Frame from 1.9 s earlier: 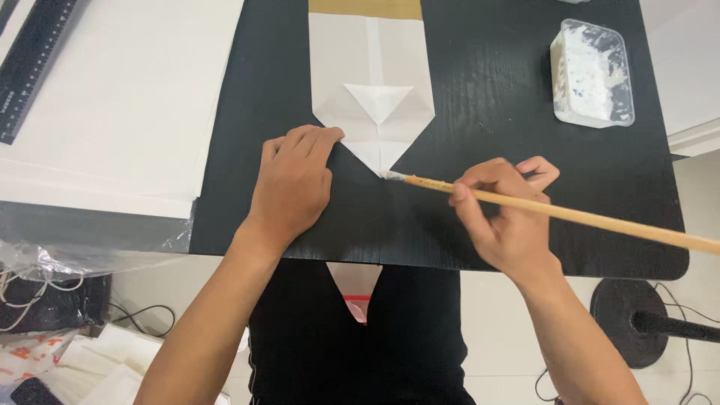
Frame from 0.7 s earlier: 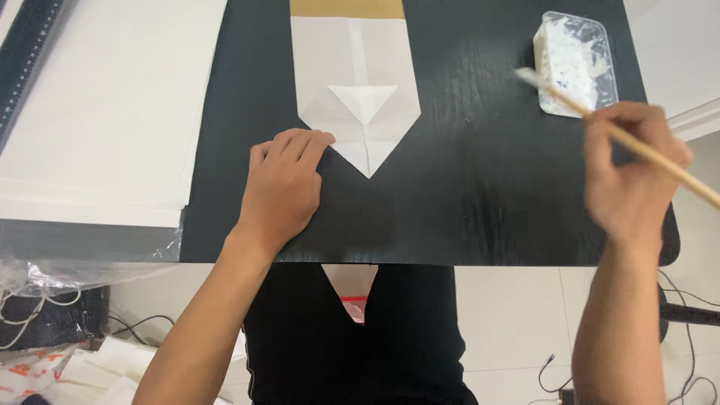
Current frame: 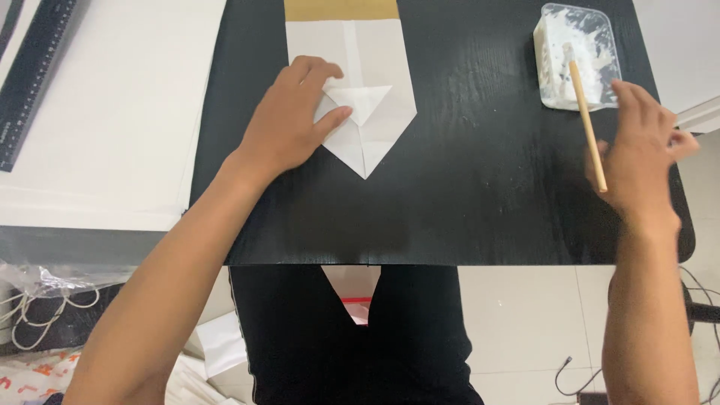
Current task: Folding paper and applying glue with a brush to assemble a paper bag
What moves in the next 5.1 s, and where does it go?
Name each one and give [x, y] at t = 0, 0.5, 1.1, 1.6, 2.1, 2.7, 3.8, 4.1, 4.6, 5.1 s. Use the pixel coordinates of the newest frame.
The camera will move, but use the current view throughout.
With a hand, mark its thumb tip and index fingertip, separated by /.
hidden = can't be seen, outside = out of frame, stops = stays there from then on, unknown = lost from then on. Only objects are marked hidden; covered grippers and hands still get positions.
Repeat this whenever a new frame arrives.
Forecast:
white paper bag: [352, 92] [349, 109] [350, 170] [347, 172] [347, 172] [342, 165] [338, 145] [341, 139] [344, 131] [340, 124]
brown cardboard template: [341, 10] [325, 22] [318, 79] [314, 82] [315, 83] [313, 82] [309, 63] [313, 57] [322, 50] [314, 41]
left hand: [345, 110]/[337, 80] [358, 141]/[348, 102] [361, 206]/[353, 168] [372, 218]/[356, 167] [375, 226]/[361, 167] [347, 198]/[345, 170] [353, 217]/[356, 180] [368, 237]/[360, 179] [369, 234]/[346, 182] [361, 210]/[357, 166]
right hand: [603, 159]/[616, 87] [517, 202]/[510, 174] [387, 276]/[400, 281] [386, 269]/[393, 274] [381, 262]/[388, 265] [376, 219]/[374, 214] [361, 179]/[363, 150] [357, 172]/[365, 146] [358, 166]/[365, 145] [378, 216]/[368, 174]

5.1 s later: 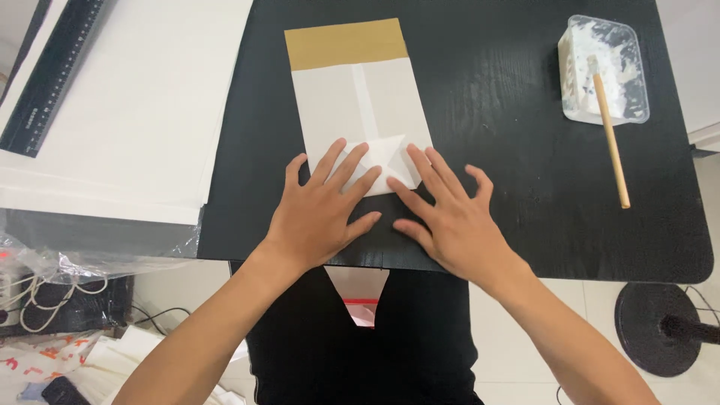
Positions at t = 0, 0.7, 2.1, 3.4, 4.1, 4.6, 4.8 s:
wooden glue brush: [609, 130] [609, 130] [609, 130] [609, 130] [609, 130] outside [705, 96]
white paper bag: [363, 127] [363, 128] [390, 167] [390, 193] [390, 185] [390, 150] [391, 147]
brown cardboard template: [345, 44] [341, 47] [373, 78] [377, 106] [381, 96] [382, 64] [385, 62]
left hand: [379, 213]/[377, 169] [380, 219]/[386, 172] [395, 233]/[388, 223] [377, 225]/[382, 214] [386, 248]/[383, 205] [389, 226]/[392, 192] [388, 220]/[393, 190]
right hand: [396, 220]/[389, 178] [420, 228]/[412, 180] [422, 230]/[419, 223] [409, 230]/[407, 202] [601, 183]/[656, 137] outside outside/[714, 93]

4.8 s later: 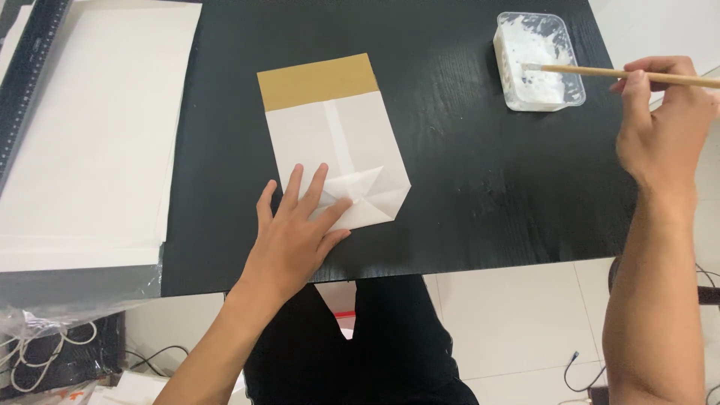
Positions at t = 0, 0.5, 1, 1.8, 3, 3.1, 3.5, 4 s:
wooden glue brush: [624, 74] [630, 65] [583, 109] [504, 181] [507, 189] [518, 188] [578, 127] [565, 113]
left hand: [345, 232]/[347, 202] [345, 231]/[347, 207] [346, 232]/[349, 211] [345, 228]/[348, 214] [345, 226]/[348, 209] [344, 228]/[341, 203] [349, 203]/[351, 159] [350, 210]/[356, 185]
right hand: [641, 70]/[630, 71] [694, 59]/[666, 67] unknown

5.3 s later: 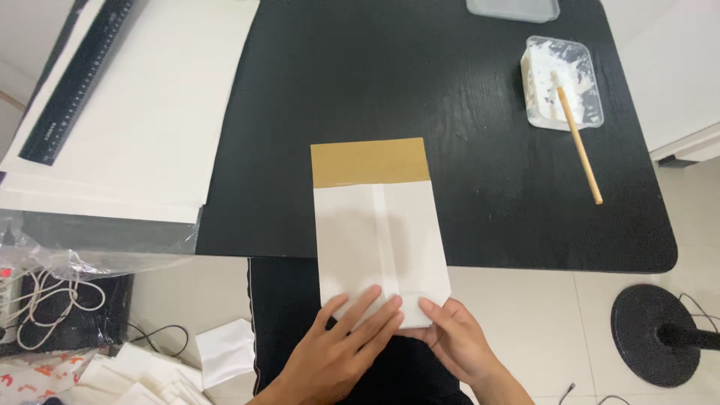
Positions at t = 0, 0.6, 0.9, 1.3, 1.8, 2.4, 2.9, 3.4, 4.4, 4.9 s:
white paper bag: [381, 253] [374, 263] [362, 245] [336, 236] [326, 193] [314, 183] [316, 182] [387, 202] outside outside
brown cardboard template: [370, 162] [358, 152] [336, 158] [252, 245] [237, 222] [198, 211] [192, 207] [155, 213] [330, 152] [330, 152]
black metal ruler: [79, 77] [79, 77] [79, 77] [79, 77] [79, 77] [79, 77] [79, 77] [79, 77] [79, 77] outside
left hand: [383, 344]/[398, 315] [345, 338]/[344, 326] [313, 315]/[317, 293] [229, 202]/[215, 196] [204, 168]/[179, 206] [169, 155]/[168, 195] [164, 152]/[161, 200] [19, 195]/[41, 167] [114, 28]/outside [57, 9]/outside
right hand: [424, 300]/[414, 316] [418, 316]/[446, 344] [422, 288]/[396, 273] [414, 267]/[439, 281] [395, 235]/[391, 228] [377, 239]/[376, 234] [391, 223]/[385, 216] [446, 228]/[455, 233] outside outside

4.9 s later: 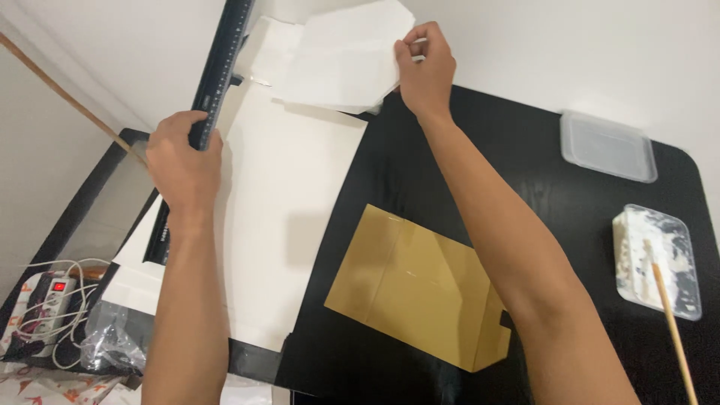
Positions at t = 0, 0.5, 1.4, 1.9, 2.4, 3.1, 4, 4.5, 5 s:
white paper bag: [347, 58] [321, 74] [324, 71] [325, 69] [325, 65] [332, 71] stops
black metal ruler: [205, 124] [217, 130] [226, 135] [230, 136] [231, 140] stops
white paper sheet: [261, 214] [261, 214] [261, 214] [261, 214] [261, 214] [256, 213] [252, 212] [252, 215] [277, 236]
left hand: [211, 134]/[203, 115] [229, 142]/[224, 126] [237, 147]/[235, 132] [242, 150]/[239, 135] [243, 152]/[240, 137] [246, 152]/[244, 140] [245, 156]/[243, 144] [244, 155]/[242, 141] [241, 153]/[242, 138]
right hand: [402, 43]/[406, 47] [332, 92]/[367, 64] [328, 111]/[356, 88] [330, 114]/[357, 84] [327, 112]/[357, 87] [316, 259]/[301, 255] [307, 269]/[296, 272] [289, 271]/[289, 257] [332, 318]/[327, 316]

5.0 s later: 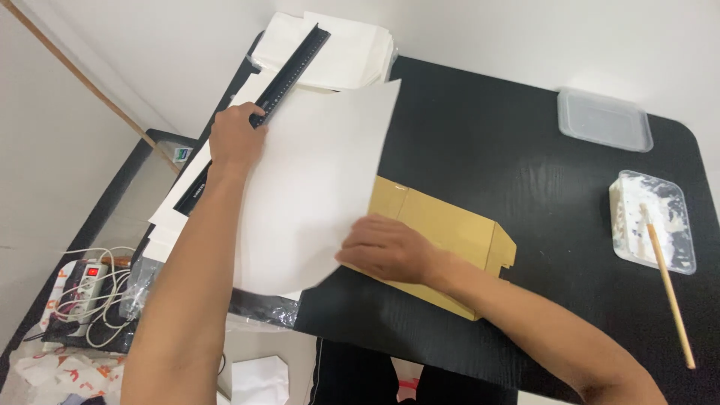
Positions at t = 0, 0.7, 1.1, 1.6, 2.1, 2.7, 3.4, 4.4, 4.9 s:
brown cardboard template: [433, 239] [433, 239] [537, 315] [562, 335] [512, 184] [460, 216] stops
white paper sheet: [295, 186] [402, 262] [411, 232] [415, 200] [459, 257] [452, 275] [454, 274] [453, 268] [453, 268]
left hand: [260, 127]/[261, 114] [412, 215]/[403, 216] [428, 254]/[419, 231] [409, 224]/[423, 205] [439, 260]/[446, 258] [422, 215]/[418, 202] [413, 218]/[415, 206] stops
right hand: [343, 258]/[339, 257] [446, 317]/[440, 310] [493, 384]/[500, 319] outside/[623, 380] [552, 274]/[547, 229] [506, 225]/[513, 196] [528, 222]/[524, 212] [522, 231]/[518, 215] [523, 235]/[517, 220]

